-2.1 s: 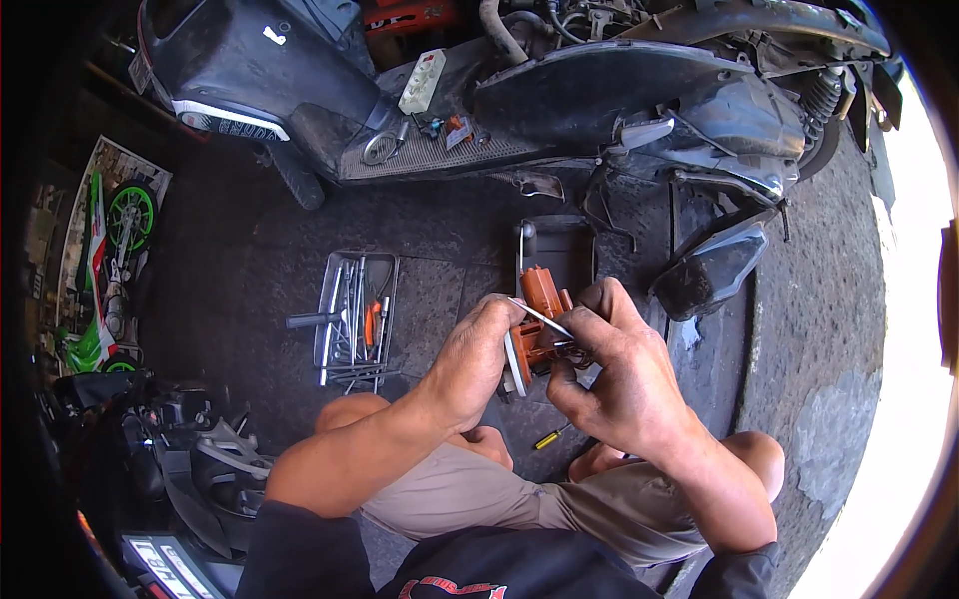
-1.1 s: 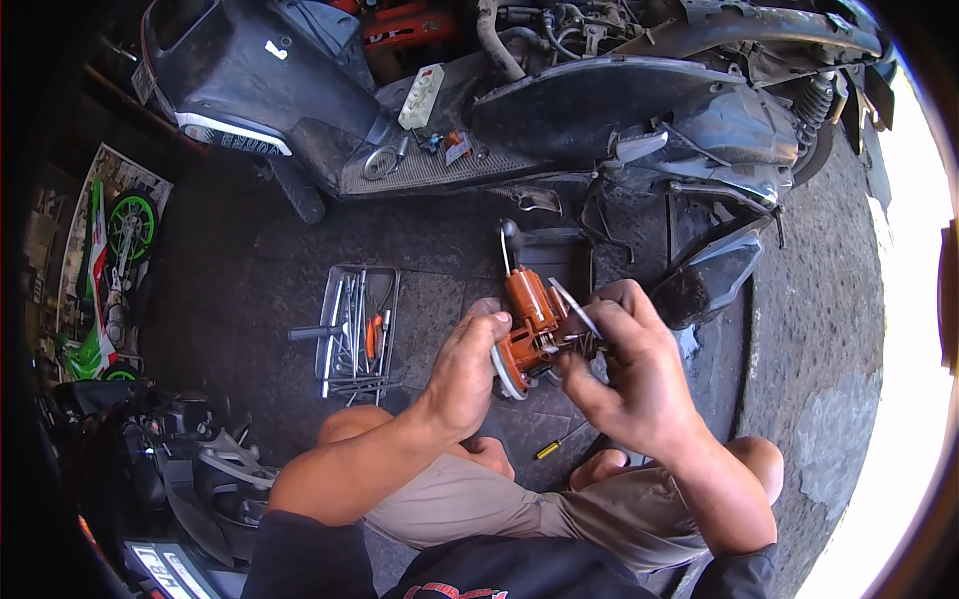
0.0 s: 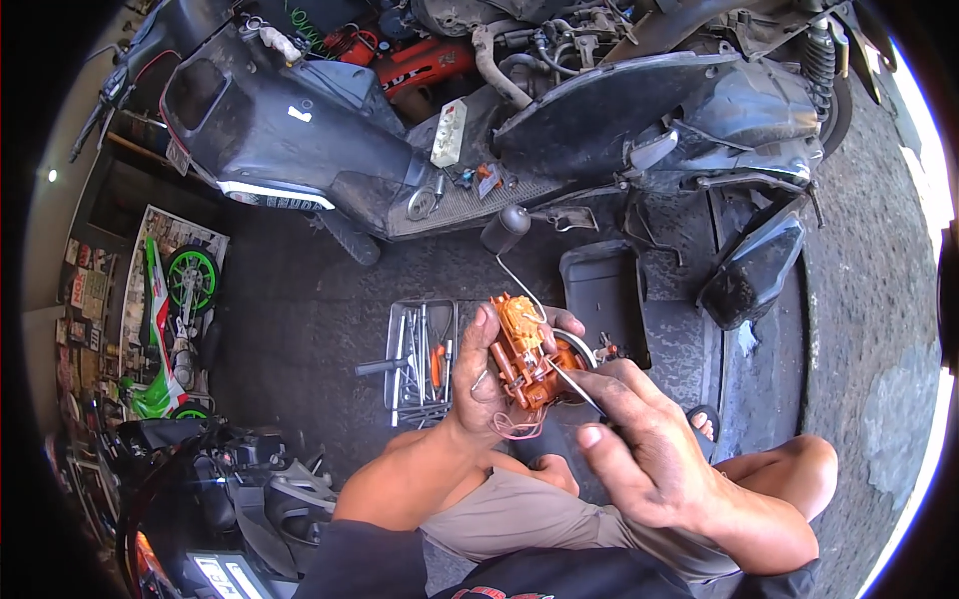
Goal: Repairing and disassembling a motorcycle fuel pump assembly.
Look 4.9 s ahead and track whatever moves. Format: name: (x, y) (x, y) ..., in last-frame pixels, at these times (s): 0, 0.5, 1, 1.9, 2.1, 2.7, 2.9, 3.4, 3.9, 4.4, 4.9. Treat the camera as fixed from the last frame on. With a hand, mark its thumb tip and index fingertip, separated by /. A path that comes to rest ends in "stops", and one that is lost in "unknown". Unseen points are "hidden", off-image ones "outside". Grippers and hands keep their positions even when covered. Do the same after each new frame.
orange fuel pump housing with white flange: (551, 374) (563, 382) (562, 341) (456, 326) (450, 330) (453, 329) (460, 326) (467, 324) (474, 327) (481, 324) (485, 321)
orange pump cover with float arm: (518, 323) (513, 344) (487, 321) (390, 361) (388, 375) (412, 397) (422, 397) (432, 399) (436, 397) (442, 390) (448, 383)
small screwdriver with black and yellow handle: (581, 394) (623, 353) (624, 333) (479, 407) (473, 408) (478, 408) (486, 402) (489, 389) hidden hidden hidden
left hand: (464, 299)/(546, 334) (454, 328)/(546, 360) (505, 312)/(521, 309) (390, 389)/(394, 326) (405, 419)/(385, 337) (484, 436)/(395, 359) (498, 438)/(404, 362) (519, 428)/(416, 360) (509, 432)/(419, 356) (519, 425)/(428, 350) (521, 406)/(431, 343)
right hand: (586, 433)/(574, 379) (583, 409)/(584, 353) (581, 381)/(609, 304) (492, 436)/(480, 386) (487, 437)/(474, 387) (489, 430)/(473, 383) (494, 424)/(479, 377) (499, 411)/(489, 366) (502, 408)/(494, 364) (512, 402)/(502, 360) (511, 400)/(504, 356)

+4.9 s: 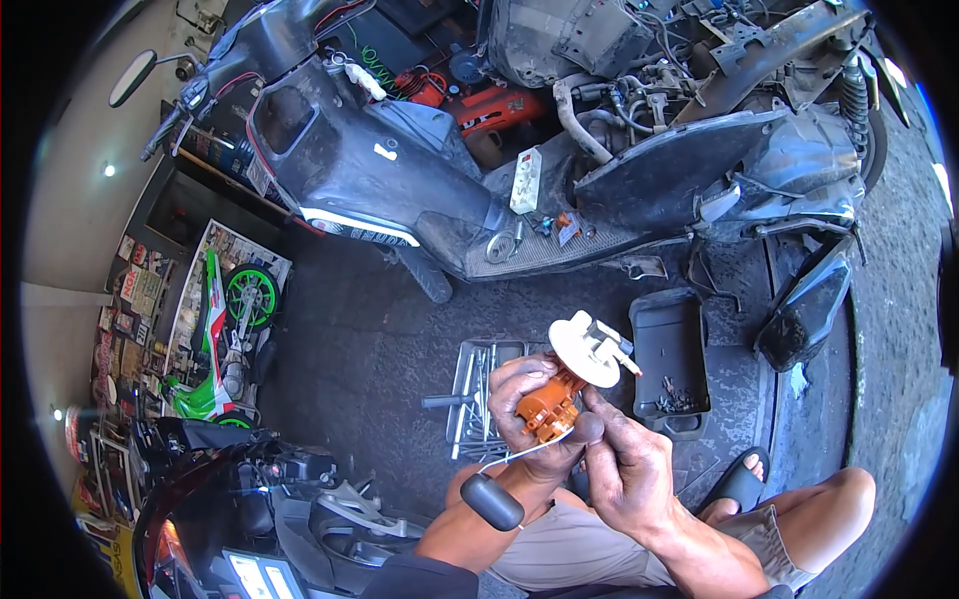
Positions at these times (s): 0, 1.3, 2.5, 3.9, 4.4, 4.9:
orange fuel pump housing with white flange: (583, 356) (585, 355) (663, 404) (702, 387) stops
orange pump cover with float arm: (547, 410) (541, 340) (619, 381) (668, 349) (657, 354) (660, 345)
small screwdriver with black and yellow handle: hidden (662, 412) (700, 388) (731, 357) (721, 357) (748, 376)
left hand: (610, 431)/(532, 375) (509, 321)/(546, 327) (637, 353)/(626, 365) (661, 421)/(655, 409) (643, 410)/(640, 413) (638, 405)/(622, 405)
right hand: (597, 429)/(593, 389) (662, 443)/(653, 422) (668, 426)/(677, 390) (709, 397)/(704, 372) (701, 404)/(696, 380) (694, 409)/(716, 368)

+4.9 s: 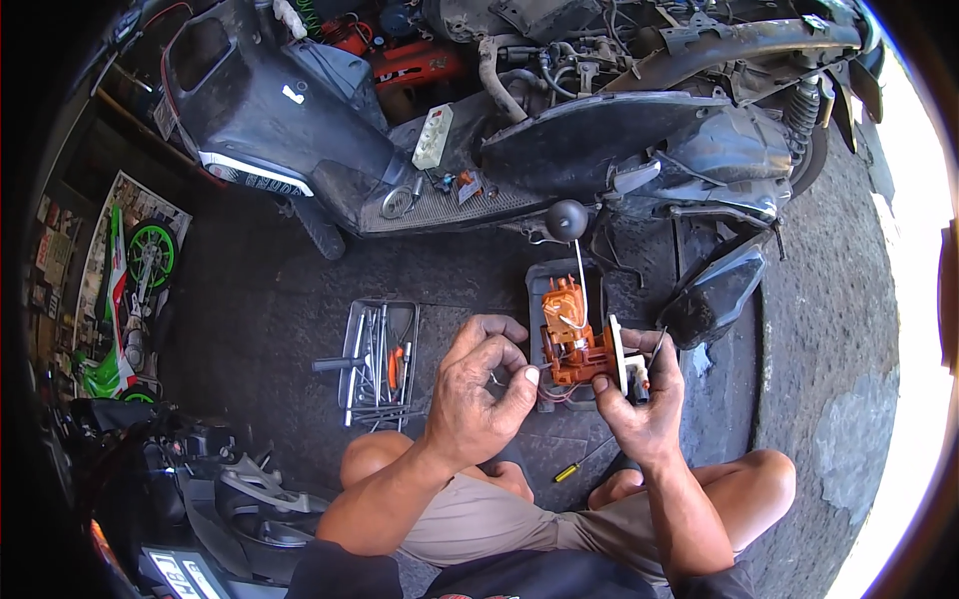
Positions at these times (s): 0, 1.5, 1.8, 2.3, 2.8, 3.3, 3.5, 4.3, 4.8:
orange fuel pump housing with white flange: (602, 359) (586, 381) (595, 377) (631, 393) (611, 370) (597, 330) (615, 335) (596, 367) hidden
orange pump cover with float arm: (563, 310) (510, 313) (478, 301) (444, 256) (396, 220) (400, 204) (402, 196) stops
small screwdriver with black and yellow handle: (656, 350) (642, 369) (659, 372) (686, 377) (661, 355) (647, 315) (665, 324) hidden hidden
shiny silver pump motor: hidden (551, 355) (568, 352) (605, 368) (587, 350) (571, 309) (593, 303) (584, 321) hidden
left hand: (537, 374)/(518, 372) (487, 309)/(510, 285) (435, 274)/(474, 282) (438, 228)/(445, 245) (402, 194)/(392, 203) (406, 162)/(395, 159) (516, 242)/(536, 277) (527, 309)/(585, 325) (559, 322)/(571, 316)
right hand: (598, 381)/(621, 340) (591, 404)/(610, 356) (603, 400)/(623, 357) (640, 412)/(656, 373) (617, 383)/(634, 350) (603, 347)/(620, 313) (614, 349)/(630, 322) (581, 403)/(624, 362) (607, 349)/(642, 317)

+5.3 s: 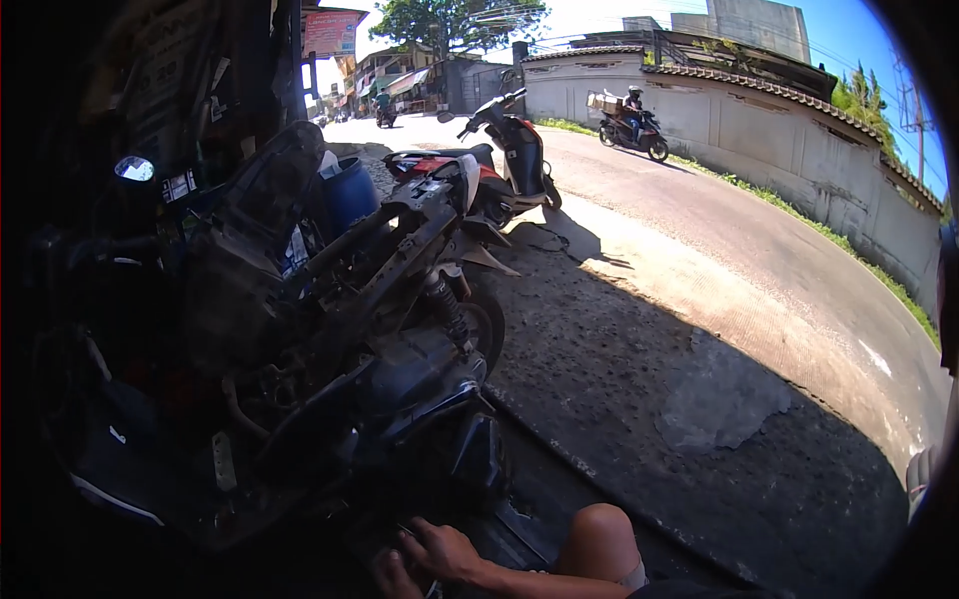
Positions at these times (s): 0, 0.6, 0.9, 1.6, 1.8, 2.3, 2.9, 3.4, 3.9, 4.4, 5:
orange fuel pump housing with white flange: hidden (427, 567) (421, 567) (415, 563) (431, 573) (429, 586) (423, 594) (434, 590) outside (374, 590) (391, 571)
small screwdriver with black and yellow handle: hidden hidden hidden hidden (460, 486) (414, 501) (395, 511) (387, 512) (358, 548) (421, 597) outside
shiny silver pump motor: hidden hidden hidden (450, 527) (458, 535) (439, 543) (426, 551) (427, 552) (392, 591) (316, 594) (352, 581)
left hand: (392, 553)/(397, 549) (406, 557)/(417, 544) (400, 553)/(416, 542) (377, 557)/(400, 541) (391, 567)/(418, 550) (381, 578)/(413, 564) (374, 590)/(402, 579) (404, 589)/(420, 568) outside outside/(340, 592) (353, 590)/(377, 580)
right hand: (402, 537)/(409, 525) (429, 532)/(426, 515) (425, 526)/(424, 514) (458, 493)/(448, 493) (454, 497)/(442, 502) (422, 508)/(412, 516) (407, 518)/(403, 531) (403, 520)/(401, 527) (373, 556)/(386, 565) outside (414, 552)/(391, 565)

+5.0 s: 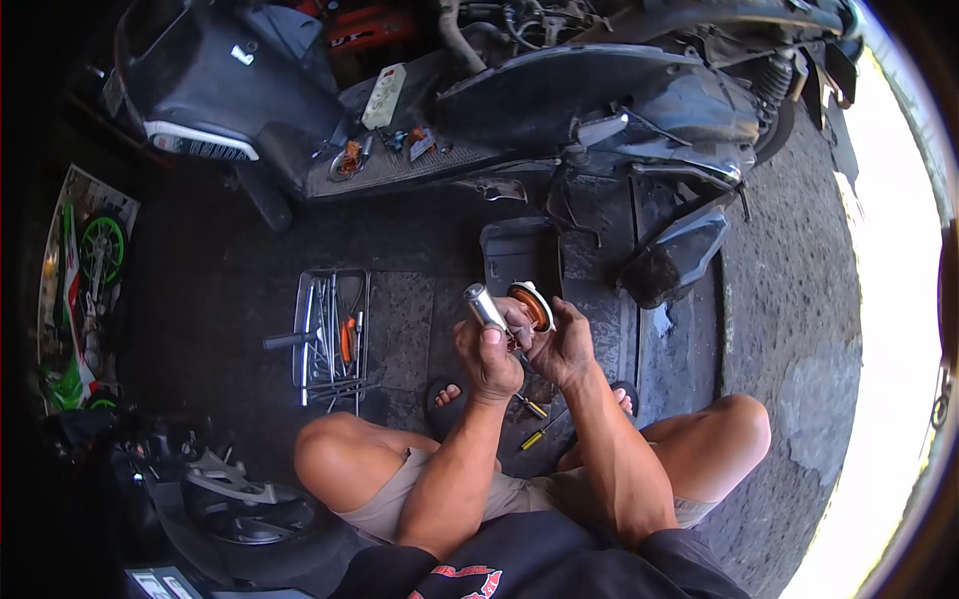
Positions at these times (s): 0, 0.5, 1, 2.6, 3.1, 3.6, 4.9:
orange fuel pump housing with white flange: (527, 310) (515, 290) (518, 274) (534, 338) (522, 347) hidden hidden
shiny silver pump motor: (484, 307) (497, 303) (528, 304) (467, 308) (479, 330) (495, 343) (508, 348)
left hand: (483, 324)/(513, 318) (517, 319)/(514, 305) (555, 322)/(528, 299) (474, 288)/(520, 308) (470, 303)/(529, 321) (478, 320)/(547, 335) (509, 314)/(553, 328)
right hand: (556, 296)/(520, 296) (547, 297)/(517, 292) (531, 279)/(517, 280) (561, 334)/(540, 312) (526, 372)/(534, 351) (531, 386)/(541, 372) (540, 382)/(553, 366)

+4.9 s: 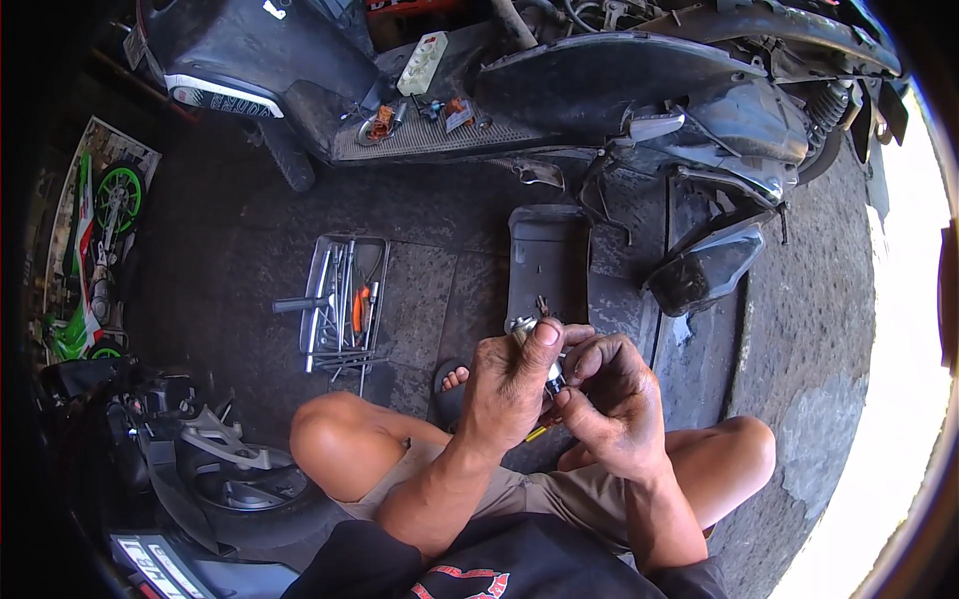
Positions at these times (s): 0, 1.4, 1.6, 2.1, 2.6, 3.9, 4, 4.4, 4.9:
orange fuel pump housing with white flange: hidden (548, 357) (545, 370) hidden hidden (536, 364) (552, 376) (580, 396) (577, 391)
shiny silver pump motor: (536, 349) (498, 322) (491, 326) (484, 343) (485, 359) (490, 361) (499, 364) (534, 378) (540, 379)
dull metal pump motor: hidden hidden hidden hidden hidden (596, 258) (620, 296) (644, 354) (629, 350)
left hand: (545, 316)/(584, 332) (478, 302)/(524, 332) (529, 363)/(528, 336) (536, 363)/(511, 350) (524, 357)/(514, 363) (550, 384)/(519, 369) (560, 395)/(532, 375) (587, 414)/(566, 391) (585, 413)/(563, 392)
right hand: (564, 388)/(580, 374) (556, 360)/(574, 335) (553, 363)/(570, 331) (526, 352)/(522, 313) (473, 118)/(486, 126) (578, 271)/(583, 253) (605, 321)/(603, 291) (655, 353)/(621, 332) (623, 334)/(619, 349)

